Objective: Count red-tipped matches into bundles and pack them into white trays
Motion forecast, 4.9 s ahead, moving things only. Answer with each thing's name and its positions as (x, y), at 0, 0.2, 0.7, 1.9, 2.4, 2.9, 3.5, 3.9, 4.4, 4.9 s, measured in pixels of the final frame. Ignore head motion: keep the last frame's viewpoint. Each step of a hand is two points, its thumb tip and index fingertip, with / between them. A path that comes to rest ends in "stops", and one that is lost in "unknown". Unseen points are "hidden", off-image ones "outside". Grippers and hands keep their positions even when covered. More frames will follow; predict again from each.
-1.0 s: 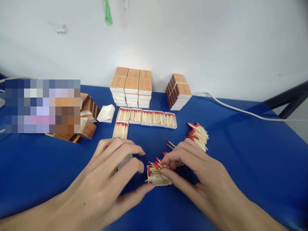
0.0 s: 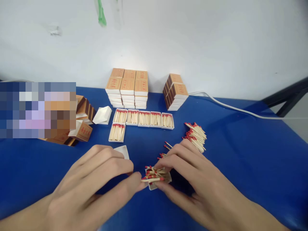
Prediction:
bundle of red-tipped matches: (156, 174) (154, 172) (154, 172) (154, 174) (154, 172) (154, 179) (150, 181) (156, 174) stops
single red-tipped match: (152, 180) (154, 185) (151, 202) hidden hidden hidden hidden hidden hidden hidden
left hand: (127, 181)/(137, 180) (132, 185)/(140, 185) (147, 198)/(151, 189) (145, 180)/(155, 161) (137, 180)/(149, 146) stops
right hand: (159, 176)/(158, 177) (160, 188)/(156, 186) (158, 206)/(160, 214) (158, 183)/(151, 184) (154, 185)/(147, 184) (162, 168)/(157, 171) (156, 178)/(149, 182) (152, 187)/(145, 186) (158, 187)/(149, 195) (163, 183)/(155, 194)

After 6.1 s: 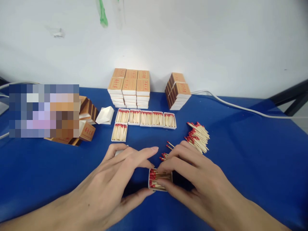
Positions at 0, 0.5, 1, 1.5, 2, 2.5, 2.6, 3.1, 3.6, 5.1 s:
small bundle of red-tipped matches: (164, 157) (164, 157) (164, 157) (164, 157) (164, 157) (164, 157) (164, 157) (171, 157) (170, 159) (172, 155)
left hand: (147, 182)/(157, 150) (146, 183)/(157, 149) (147, 182)/(155, 149) (148, 182)/(155, 149) (148, 183)/(159, 179) stops
right hand: (160, 174)/(159, 180) (160, 173)/(161, 181) (160, 174)/(157, 179) (162, 172)/(160, 180) (174, 153)/(172, 159) (170, 167)/(175, 149) (172, 168)/(175, 148) (164, 160)/(176, 146) (178, 158)/(177, 164) (174, 153)/(175, 155)

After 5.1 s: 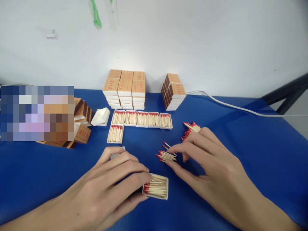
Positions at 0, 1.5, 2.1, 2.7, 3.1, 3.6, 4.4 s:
white match tray: (156, 186) (155, 176) (154, 176) (153, 170) (154, 170) (153, 174) (154, 174)
bundle of red-tipped matches: (155, 187) (154, 180) (153, 180) hidden hidden hidden hidden
small bundle of red-tipped matches: (167, 156) (155, 171) (153, 170) hidden hidden hidden hidden
left hand: (144, 188)/(153, 182) (140, 177)/(149, 164) (140, 179)/(147, 175) (139, 172)/(146, 159) (138, 180)/(149, 163) (141, 179)/(155, 158) (144, 178)/(151, 172)
right hand: (170, 154)/(171, 156) (161, 165)/(161, 179) (161, 163)/(158, 171) (162, 163)/(159, 170) (158, 169)/(157, 170) (159, 171)/(157, 177) (161, 174)/(162, 174)

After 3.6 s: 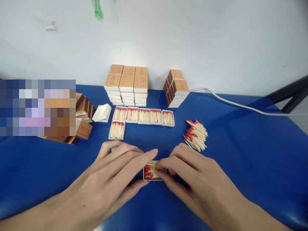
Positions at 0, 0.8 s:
left hand: (142, 175)/(156, 154) (145, 175)/(152, 168)

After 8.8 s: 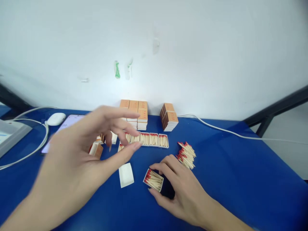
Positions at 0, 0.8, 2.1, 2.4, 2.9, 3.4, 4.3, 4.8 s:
white match tray: (154, 180) (156, 178) (156, 188) (156, 188) (156, 188) (156, 189) (158, 189) (154, 188)
left hand: (130, 154)/(127, 140) (139, 196)/(144, 182) (154, 194)/(156, 187) (153, 195)/(156, 193) (154, 196)/(158, 189) (154, 195)/(156, 187) (156, 196)/(152, 183) (152, 194)/(153, 189)
right hand: (154, 185)/(151, 171) (158, 178)/(153, 167) (158, 180)/(154, 176) (157, 181)/(153, 175) (158, 179)/(153, 174) (158, 181)/(153, 175) (157, 177)/(153, 174) (162, 182)/(162, 186)

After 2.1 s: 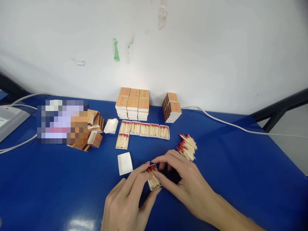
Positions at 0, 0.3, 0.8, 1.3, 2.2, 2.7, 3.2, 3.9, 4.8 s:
right hand: (156, 169)/(151, 165) (154, 170)/(151, 165) (156, 168)/(150, 163) (155, 170)/(150, 165) (154, 166)/(150, 164) (159, 172)/(160, 176) (155, 173)/(159, 184) (156, 173)/(156, 181) (157, 169)/(156, 172)

